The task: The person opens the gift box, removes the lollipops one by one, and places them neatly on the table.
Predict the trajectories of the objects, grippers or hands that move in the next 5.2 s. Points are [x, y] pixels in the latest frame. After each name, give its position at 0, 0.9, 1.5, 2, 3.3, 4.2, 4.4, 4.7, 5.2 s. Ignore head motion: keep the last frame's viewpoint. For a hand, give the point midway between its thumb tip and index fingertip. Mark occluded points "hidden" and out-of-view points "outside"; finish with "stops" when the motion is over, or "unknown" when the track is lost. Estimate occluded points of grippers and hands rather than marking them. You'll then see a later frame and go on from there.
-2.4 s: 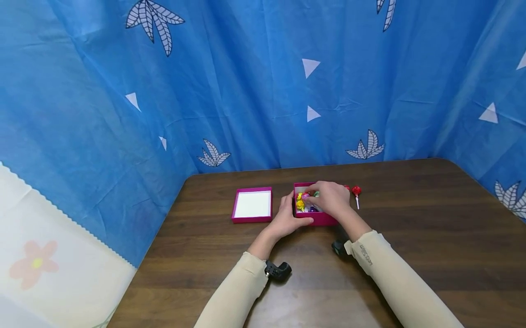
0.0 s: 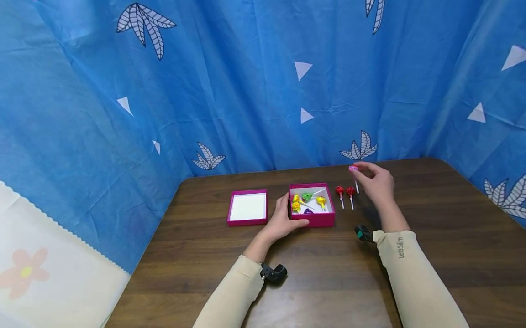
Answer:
pink lollipop: [353, 169] [361, 185] [360, 189] stops
right hand: [355, 165] [363, 182] [363, 186] [363, 187] [360, 167] [328, 172] [321, 178] [315, 187] [309, 202]

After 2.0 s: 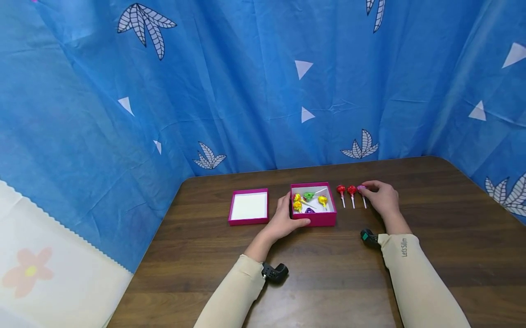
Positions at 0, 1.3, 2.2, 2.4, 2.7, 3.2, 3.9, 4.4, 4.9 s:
right hand: [364, 186] [361, 166] [329, 171] [322, 178] [316, 187] [310, 202] [308, 210] stops

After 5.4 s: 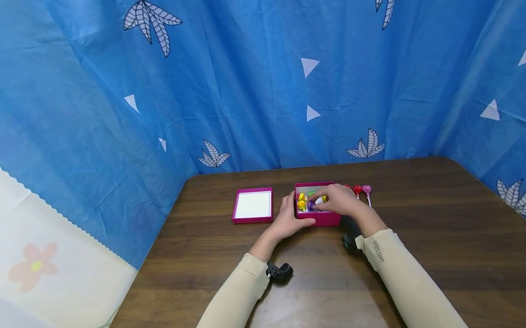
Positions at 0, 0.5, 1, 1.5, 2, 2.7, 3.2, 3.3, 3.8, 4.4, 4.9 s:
purple lollipop: [311, 205] [310, 202] [310, 196] [313, 186] [328, 172] [367, 163] [378, 173] [378, 174] [377, 183] [376, 188] [377, 190]
right hand: [312, 206] [312, 203] [313, 197] [314, 185] [330, 171] [371, 161] [384, 169] [384, 171] [385, 180] [382, 186] [383, 185]

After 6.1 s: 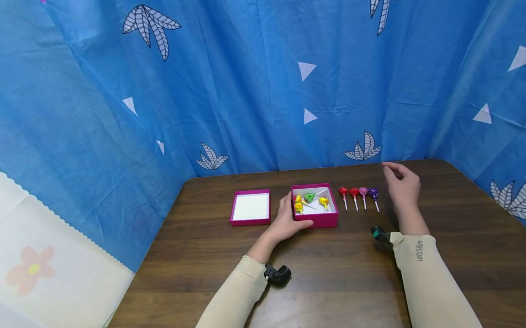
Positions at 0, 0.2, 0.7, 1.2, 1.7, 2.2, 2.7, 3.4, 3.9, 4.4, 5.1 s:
yellow lollipop: [298, 208] [298, 208] [298, 208] [298, 208] [298, 208] [298, 208] [298, 208] [298, 208] [298, 206] [298, 205] [299, 194]
right hand: [388, 164] [382, 157] [357, 154] [323, 171] [308, 186] [304, 195] [301, 206] [298, 208] [297, 208] [298, 207] [300, 194]

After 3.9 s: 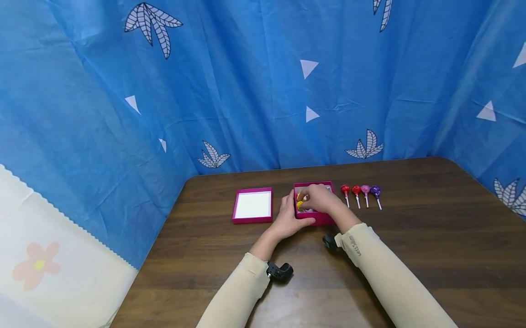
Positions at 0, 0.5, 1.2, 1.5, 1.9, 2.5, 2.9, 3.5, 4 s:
yellow lollipop: [300, 204] [300, 203] [301, 192] [307, 182] [333, 168] [366, 168] [381, 171] [387, 183] [388, 188]
right hand: [299, 206] [300, 205] [302, 193] [308, 182] [335, 168] [369, 166] [385, 169] [391, 180] [393, 187]

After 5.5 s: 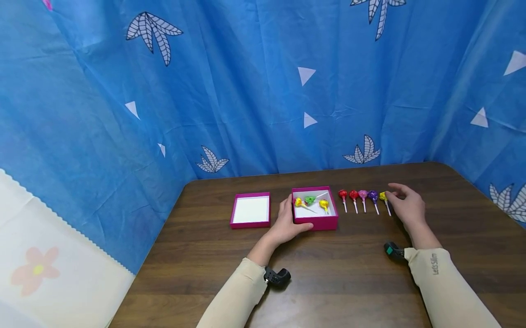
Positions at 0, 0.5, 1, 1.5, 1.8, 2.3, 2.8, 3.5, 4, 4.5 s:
yellow lollipop: [298, 202] [298, 202] [298, 202] [298, 202] [298, 202] [298, 202] [298, 202] [298, 204] [298, 198] [309, 185]
right hand: [391, 188] [375, 173] [339, 172] [310, 187] [302, 193] [300, 199] [300, 202] [297, 205] [298, 200] [309, 185]

